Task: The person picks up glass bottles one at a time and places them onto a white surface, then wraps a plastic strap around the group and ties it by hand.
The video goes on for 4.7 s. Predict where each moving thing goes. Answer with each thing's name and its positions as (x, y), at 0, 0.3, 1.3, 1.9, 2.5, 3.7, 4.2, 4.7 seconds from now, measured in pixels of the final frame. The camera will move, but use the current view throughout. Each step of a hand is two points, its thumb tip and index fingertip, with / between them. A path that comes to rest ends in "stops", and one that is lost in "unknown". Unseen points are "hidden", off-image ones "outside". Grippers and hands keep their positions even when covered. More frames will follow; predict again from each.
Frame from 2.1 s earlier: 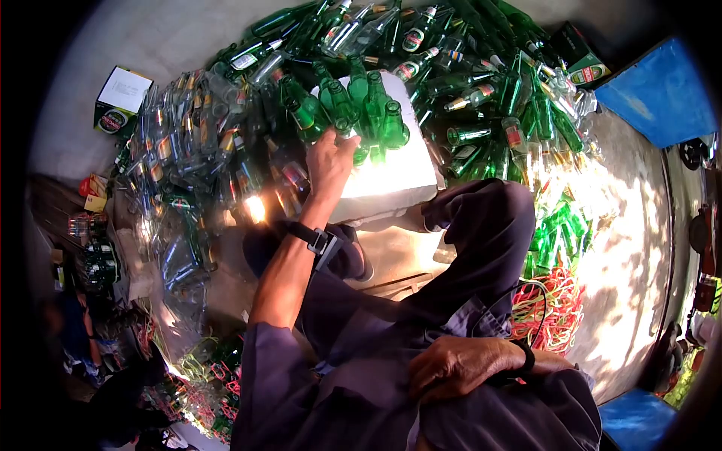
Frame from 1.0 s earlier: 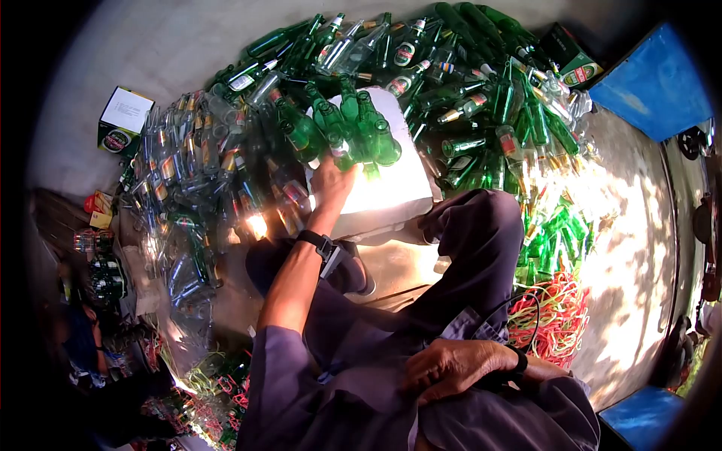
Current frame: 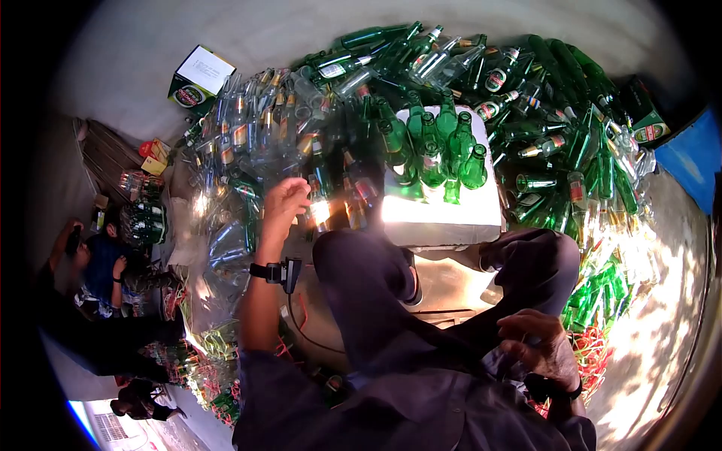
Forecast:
clear bottle with gold neck foil: hidden hidden (558, 286) (561, 282) (558, 287) (530, 280) (534, 270) (534, 273)
left hand: (307, 183)/(308, 180) (328, 239)/(330, 238) (359, 222)/(361, 219) (363, 218)/(365, 217) (361, 218)/(362, 218) (361, 217)/(362, 215) stops
right hand: (502, 343)/(503, 321) (580, 281)/(577, 272) (565, 302)/(563, 308) (547, 298)/(551, 292) (539, 301)/(542, 301) (523, 294)/(519, 295) (521, 282)/(520, 287) (530, 285)/(530, 295)

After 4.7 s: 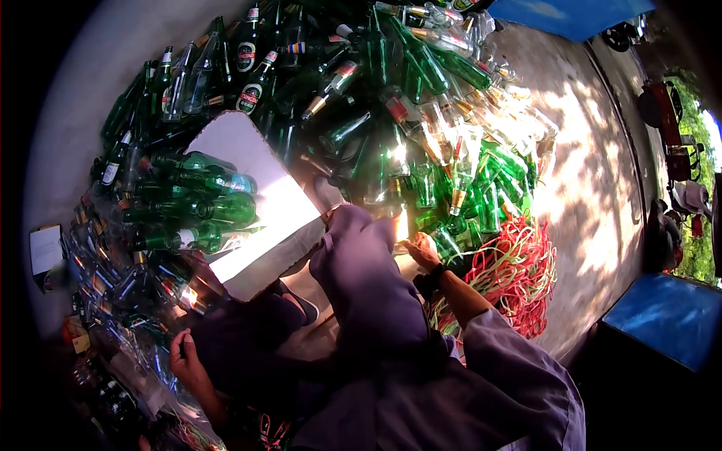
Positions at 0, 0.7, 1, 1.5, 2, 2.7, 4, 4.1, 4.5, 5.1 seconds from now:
green glass bottle: hidden (469, 211) (469, 211) (469, 211) (478, 209) (503, 202) (251, 342) (232, 316) (193, 294) (188, 271)
left hand: (185, 335)/(186, 329) (185, 335)/(187, 329) (185, 334)/(187, 328) (185, 335)/(186, 329) (185, 338)/(187, 332) (186, 341)/(187, 338) (262, 339)/(244, 328) (239, 324)/(224, 313) (192, 290)/(185, 284) (189, 270)/(184, 264)
right hand: (403, 237)/(412, 244) (446, 219)/(449, 222) (443, 216)/(451, 222) (450, 217)/(456, 228) (461, 220)/(467, 224) (506, 219)/(502, 227) (251, 384)/(249, 368) (256, 382)/(247, 366) (311, 357)/(296, 341) (376, 298)/(372, 283)

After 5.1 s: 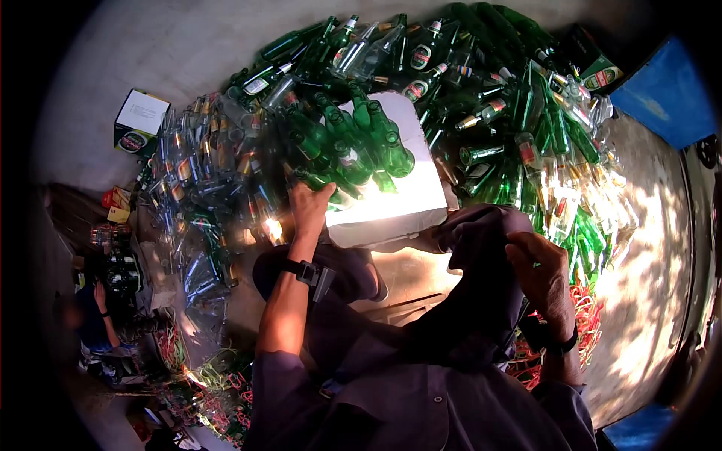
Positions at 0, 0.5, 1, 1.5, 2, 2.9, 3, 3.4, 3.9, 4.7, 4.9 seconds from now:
green glass bottle: (518, 278) (518, 278) (518, 278) (518, 278) (514, 279) (517, 273) (517, 273) (518, 270) (527, 261) (517, 263) (517, 259)
left hand: (332, 182)/(327, 177) (333, 180)/(324, 170) (329, 186)/(321, 171) (276, 221)/(272, 208) (282, 222)/(281, 215) (289, 223)/(286, 218) (289, 224)/(287, 218) (287, 223)/(288, 218) (282, 226)/(285, 218) (290, 223)/(293, 219) (293, 222)/(296, 221)
right hand: (512, 247)/(513, 235) (537, 240)/(533, 237) (532, 273)/(533, 282) (524, 290)/(530, 286) (520, 291)/(527, 284) (506, 289)/(516, 284) (508, 287)/(515, 285) (505, 282)/(520, 279) (525, 273)/(522, 260) (516, 288)/(523, 284) (520, 287)/(524, 280)

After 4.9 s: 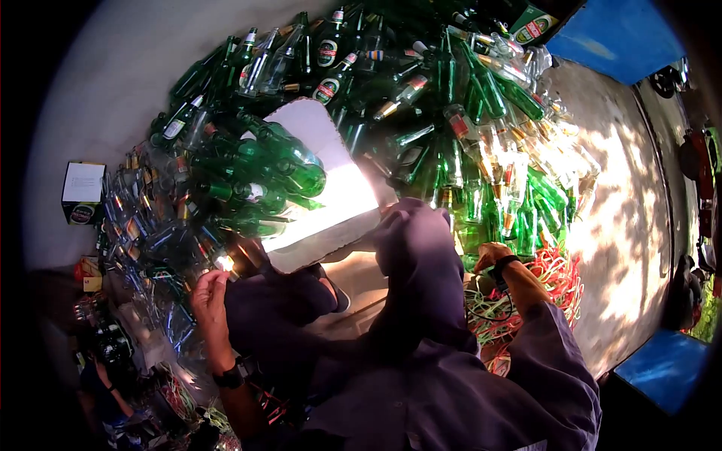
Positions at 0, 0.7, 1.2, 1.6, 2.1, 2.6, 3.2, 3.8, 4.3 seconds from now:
green glass bottle: (472, 239) (474, 239) (486, 239) stops
light green plastic strap: hidden hidden (493, 304) (493, 304) (493, 304) (493, 304) (491, 287) (469, 267) (469, 260)
right hand: (480, 269)/(483, 260) (488, 250)/(490, 242) (501, 234)/(507, 220) (508, 251)/(514, 236) (516, 293)/(521, 286) (525, 280)/(522, 280) (508, 297)/(497, 298) (500, 291)/(503, 291) (546, 277)/(549, 268)

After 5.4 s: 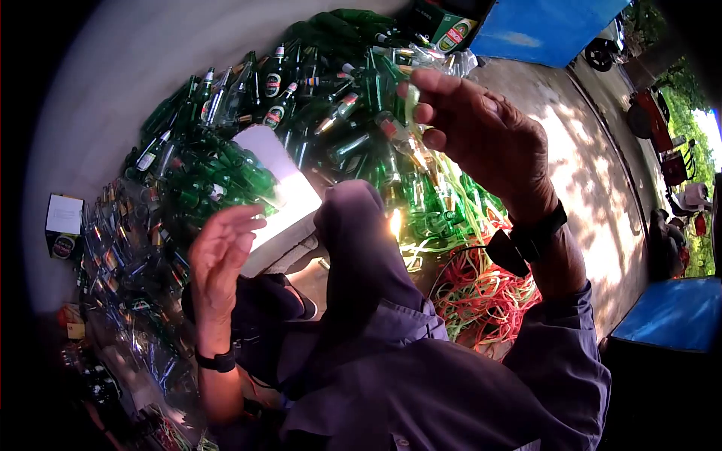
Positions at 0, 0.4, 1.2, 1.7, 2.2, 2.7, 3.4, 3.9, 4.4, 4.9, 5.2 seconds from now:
light green plastic strap: (438, 175) (341, 205) (290, 222) (298, 211) (256, 218) (221, 273) (254, 297) (261, 291) stops
left hand: (249, 233)/(253, 204) (348, 230)/(352, 193) (151, 174)/(171, 164) (120, 179)/(135, 161) (67, 230)/(75, 210) (73, 275)/(79, 265) (241, 312)/(228, 299) (240, 308)/(235, 295) (238, 308)/(240, 301) (237, 307)/(245, 301) (232, 301)/(236, 293)
right hand: (488, 91)/(420, 72) (174, 84)/(148, 122) (447, 216)/(437, 217) (423, 264)/(423, 236) (396, 244)/(389, 240) (366, 267)/(370, 265) (257, 317)/(254, 303) (260, 319)/(255, 308) (252, 315)/(249, 307) (255, 306)/(246, 297) (257, 307)/(250, 301)

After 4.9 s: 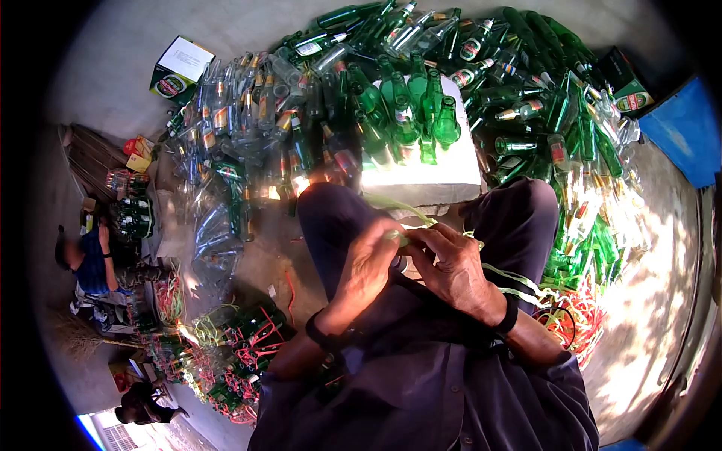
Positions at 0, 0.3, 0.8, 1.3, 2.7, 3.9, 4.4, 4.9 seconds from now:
light green plastic strap: (413, 225) (411, 230) (409, 232) (388, 223) (417, 233) (386, 196) (414, 211) (455, 228)
left hand: (395, 236)/(404, 234) (392, 227)/(404, 223) (382, 222)/(396, 215) (284, 186)/(294, 178) (408, 274)/(407, 266) (212, 195)/(217, 194) (259, 214)/(255, 200) (385, 258)/(387, 260)
right hand: (414, 246)/(413, 231) (419, 248)/(419, 239) (418, 260)/(418, 255) (459, 237)/(462, 240) (416, 239)/(408, 237) (512, 198)/(512, 216) (559, 194)/(560, 200) (545, 199)/(549, 202)

